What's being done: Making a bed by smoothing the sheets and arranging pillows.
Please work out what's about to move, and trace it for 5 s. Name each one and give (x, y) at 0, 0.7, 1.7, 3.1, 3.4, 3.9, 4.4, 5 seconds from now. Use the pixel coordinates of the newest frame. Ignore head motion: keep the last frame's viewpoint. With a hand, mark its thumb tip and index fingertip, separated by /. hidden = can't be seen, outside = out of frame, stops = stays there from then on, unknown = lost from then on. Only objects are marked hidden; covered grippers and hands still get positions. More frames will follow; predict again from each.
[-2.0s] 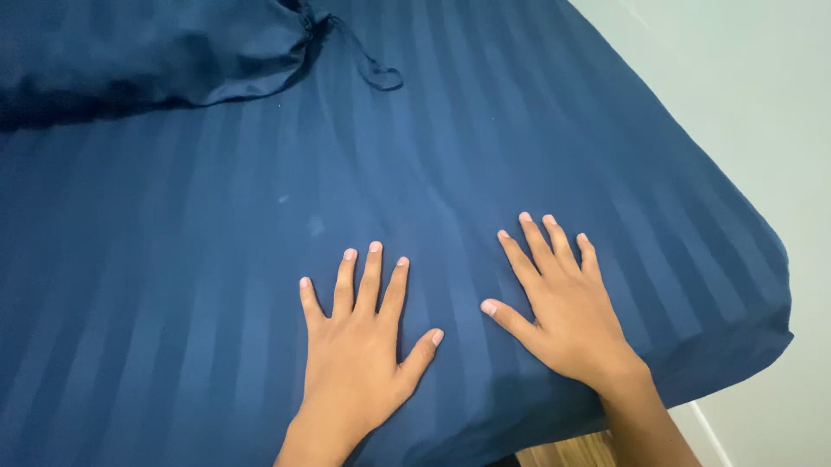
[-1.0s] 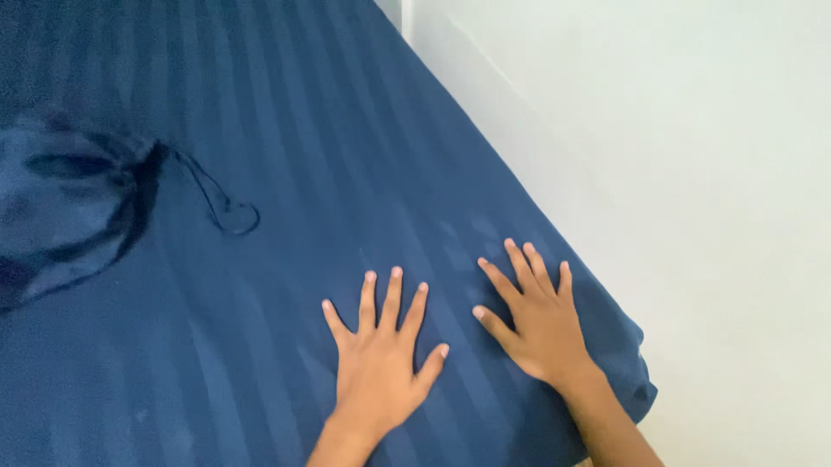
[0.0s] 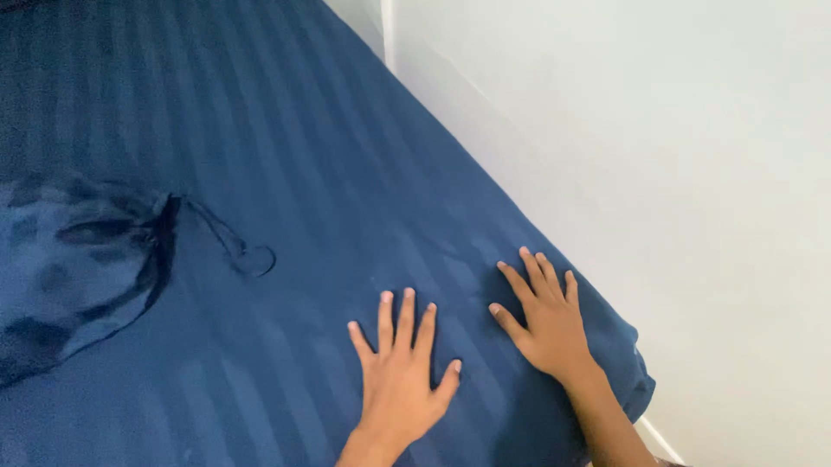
blue striped bed sheet: (273, 266) (221, 333) (223, 339) (120, 408) (59, 462) outside outside outside
left hand: (456, 364)/(429, 306) (280, 398)/(239, 349) (283, 386)/(236, 347) outside outside outside outside outside
right hand: (493, 309)/(503, 264) (326, 354)/(328, 295) (328, 343)/(327, 291) outside/(130, 429) outside outside outside outside

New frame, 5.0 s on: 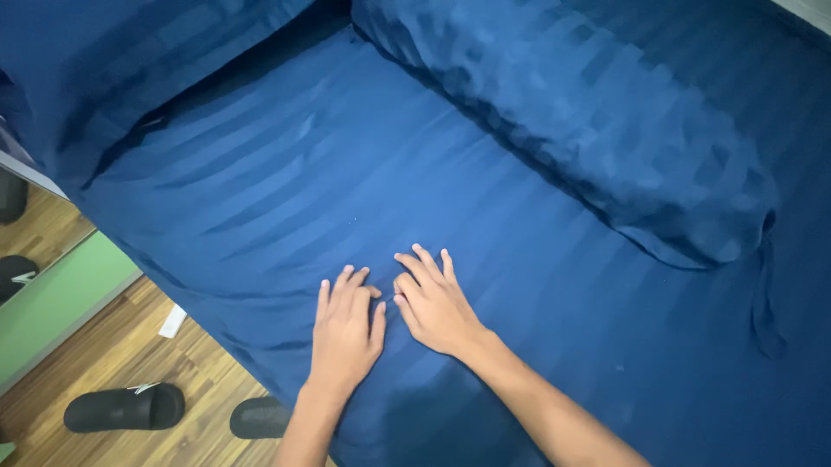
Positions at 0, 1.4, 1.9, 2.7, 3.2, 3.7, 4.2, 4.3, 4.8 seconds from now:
blue striped bed sheet: (493, 246) (507, 252) (502, 261) (482, 294) (571, 360) (704, 460) outside outside outside
left hand: (380, 306)/(374, 294) (378, 383)/(373, 365) (353, 403)/(343, 384) (357, 443)/(353, 434) outside outside outside outside outside
right hand: (398, 298)/(400, 290) (391, 379)/(390, 365) (370, 432)/(371, 400) (370, 465)/(376, 419) outside outside outside outside outside

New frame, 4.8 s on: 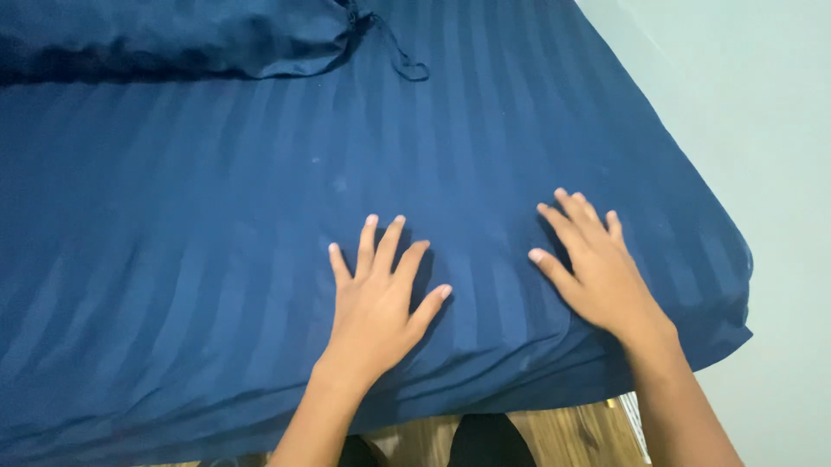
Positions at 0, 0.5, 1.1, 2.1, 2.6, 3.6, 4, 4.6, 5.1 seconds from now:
blue striped bed sheet: (344, 214) (351, 211) (341, 201) (386, 200) (434, 201) (476, 184) (460, 189) (408, 198) (351, 208)
left hand: (444, 290)/(420, 243) (458, 298)/(435, 245) (466, 328)/(464, 275) (502, 315)/(502, 302) (552, 321)/(550, 297) (616, 299)/(615, 283) (602, 299)/(608, 286) (509, 321)/(506, 298) (417, 338)/(412, 318)
right hand: (534, 256)/(545, 209) (533, 263)/(551, 214) (528, 285)/(535, 233) (555, 305)/(554, 264) (645, 306)/(628, 292) (710, 287)/(721, 266) (676, 280)/(670, 281) (549, 303)/(551, 292) (523, 319)/(536, 293)

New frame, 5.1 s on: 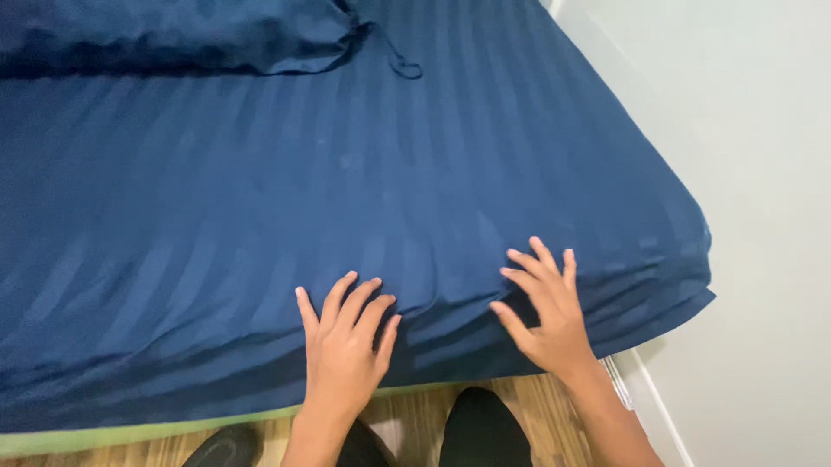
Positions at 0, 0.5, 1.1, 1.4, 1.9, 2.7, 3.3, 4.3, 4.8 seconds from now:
blue striped bed sheet: (331, 195) (295, 197) (273, 189) (261, 188) (242, 185) (179, 186) (81, 205) (48, 217) (92, 200)
left hand: (395, 321)/(389, 301) (358, 326)/(349, 302) (321, 335)/(305, 277) (281, 314)/(274, 290) (260, 314)/(254, 307) (158, 336)/(153, 318) (52, 374)/(43, 359) outside (36, 291)/(5, 266)
right hand: (497, 303)/(508, 277) (470, 295)/(475, 294) (397, 322)/(392, 259) (377, 307)/(374, 269) (340, 298)/(337, 298) (237, 310)/(237, 300) (58, 348)/(28, 345) (14, 348)/(5, 344) (133, 270)/(122, 213)

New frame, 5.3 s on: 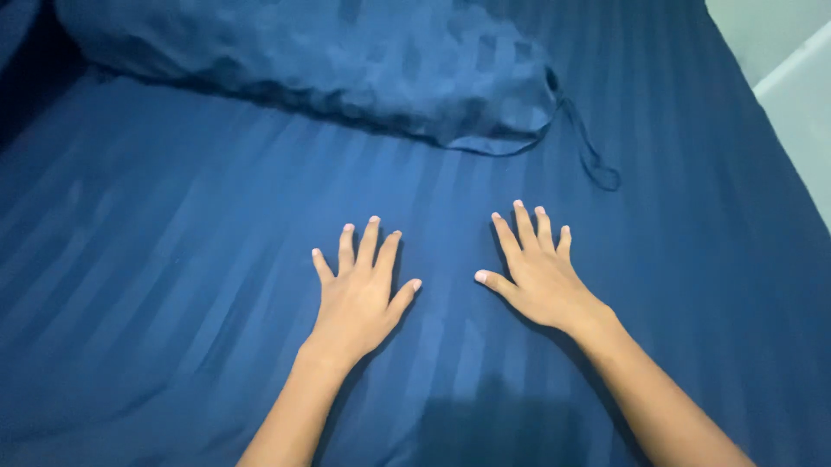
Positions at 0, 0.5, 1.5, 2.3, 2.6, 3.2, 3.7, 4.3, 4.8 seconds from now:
blue striped bed sheet: (415, 233) (457, 224) stops
left hand: (416, 285)/(391, 232) (461, 197)/(442, 133) (454, 214)/(456, 166) (465, 203)/(469, 111) (462, 190)/(476, 126) (507, 177)/(478, 116) (473, 201)/(465, 114) (468, 189)/(470, 132) (466, 190)/(467, 137)
right hand: (479, 276)/(500, 216) (475, 203)/(504, 132) (530, 209)/(551, 166) (507, 181)/(542, 140) (532, 162)/(565, 147) (515, 168)/(540, 123) (495, 205)/(523, 128) (500, 194)/(525, 141) (499, 193)/(524, 144)

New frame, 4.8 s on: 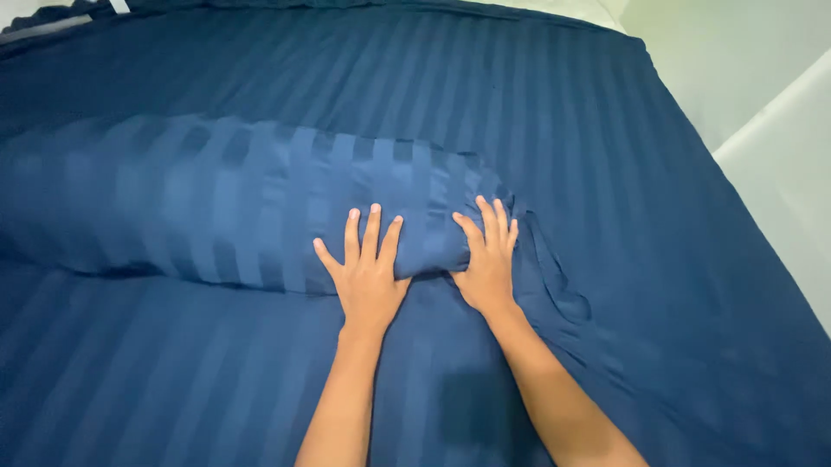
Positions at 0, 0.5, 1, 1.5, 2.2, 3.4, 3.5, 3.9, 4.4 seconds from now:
blue striped bed sheet: (409, 298) (409, 298) (406, 324) (408, 348) (460, 353) (566, 339) (568, 342) (573, 352) (573, 350)
left hand: (408, 266)/(398, 220) (433, 302)/(400, 243) (453, 430)/(448, 374) outside/(465, 451) outside outside outside outside outside
right hand: (443, 259)/(456, 215) (456, 292)/(483, 228) (497, 424)/(505, 375) outside/(515, 446) outside outside outside outside outside

